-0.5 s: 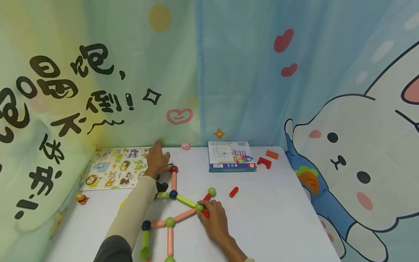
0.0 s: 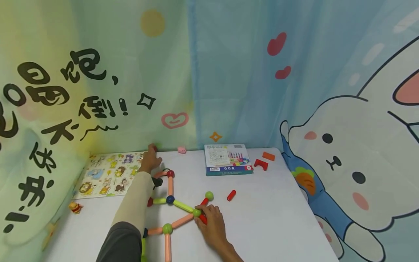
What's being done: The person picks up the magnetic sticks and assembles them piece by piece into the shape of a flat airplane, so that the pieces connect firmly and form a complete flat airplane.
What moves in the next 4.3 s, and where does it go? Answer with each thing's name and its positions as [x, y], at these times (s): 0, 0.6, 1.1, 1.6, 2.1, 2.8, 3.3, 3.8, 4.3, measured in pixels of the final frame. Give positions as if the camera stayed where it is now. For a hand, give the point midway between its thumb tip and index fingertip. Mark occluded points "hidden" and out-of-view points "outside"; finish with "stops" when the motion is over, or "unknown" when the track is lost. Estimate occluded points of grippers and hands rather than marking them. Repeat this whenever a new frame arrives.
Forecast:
red magnetic ball: hidden [160, 161] [190, 176] [198, 192] [206, 195] [216, 225] stops
short red magnetic stick: [231, 195] [231, 195] [231, 195] [231, 195] [231, 195] [231, 195] [231, 195] [221, 199] hidden
left hand: [163, 151] [168, 159] [198, 177] [199, 189] [199, 206] [210, 214] [209, 208] [211, 208] unknown
right hand: [201, 211] [201, 210] [202, 210] [205, 193] [208, 192] [218, 222] [234, 195] [225, 197] unknown

